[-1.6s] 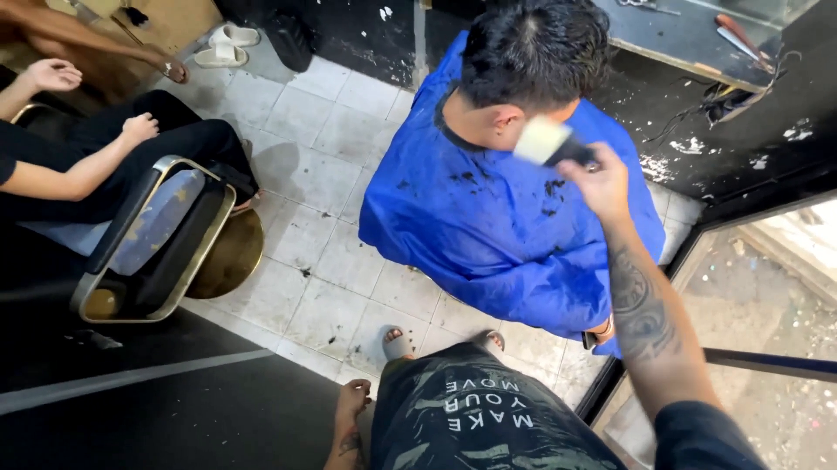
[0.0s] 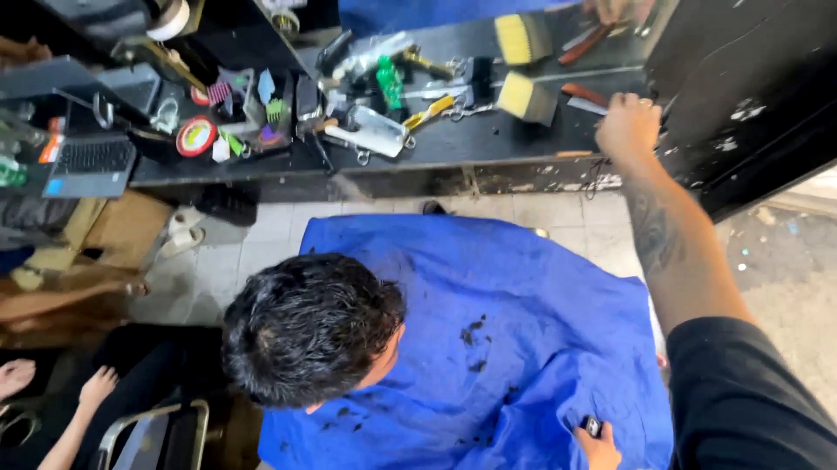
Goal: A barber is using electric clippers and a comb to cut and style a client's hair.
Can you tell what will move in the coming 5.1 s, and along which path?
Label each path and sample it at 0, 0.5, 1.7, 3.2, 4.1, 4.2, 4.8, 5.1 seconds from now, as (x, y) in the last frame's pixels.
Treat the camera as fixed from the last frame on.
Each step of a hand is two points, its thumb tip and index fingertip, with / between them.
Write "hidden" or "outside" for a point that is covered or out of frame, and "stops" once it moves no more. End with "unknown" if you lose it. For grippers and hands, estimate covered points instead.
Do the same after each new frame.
straight razor with reddish-brown handle: (588, 101) (579, 212) (488, 252) (354, 333) stops
right hand: (600, 116)/(616, 99) (614, 241)/(602, 250) (495, 309)/(479, 300) (338, 331)/(344, 339) (335, 331)/(341, 338) (332, 332)/(335, 338) stops

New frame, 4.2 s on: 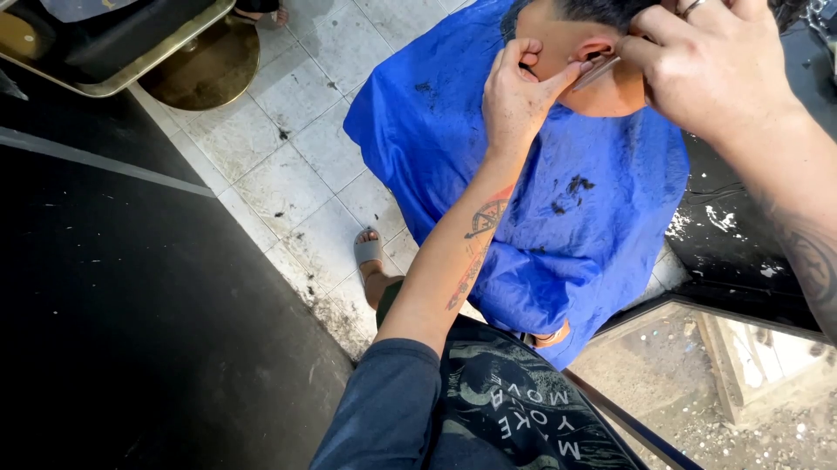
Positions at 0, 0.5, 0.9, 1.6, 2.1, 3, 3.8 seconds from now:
straight razor with reddish-brown handle: (602, 70) (603, 67) (604, 69) (606, 69) (606, 64) (603, 248) (546, 335)
left hand: (580, 69)/(545, 53) (576, 69)/(543, 52) (577, 70)/(543, 53) (579, 69)/(545, 52) (580, 66)/(545, 51) (599, 263)/(592, 235) (510, 196)/(485, 255)
right hand: (648, 41)/(639, 50) (650, 40)/(642, 49) (653, 39)/(640, 48) (653, 40)/(644, 49) (652, 37)/(645, 45) (582, 259)/(587, 252) (526, 350)/(522, 338)

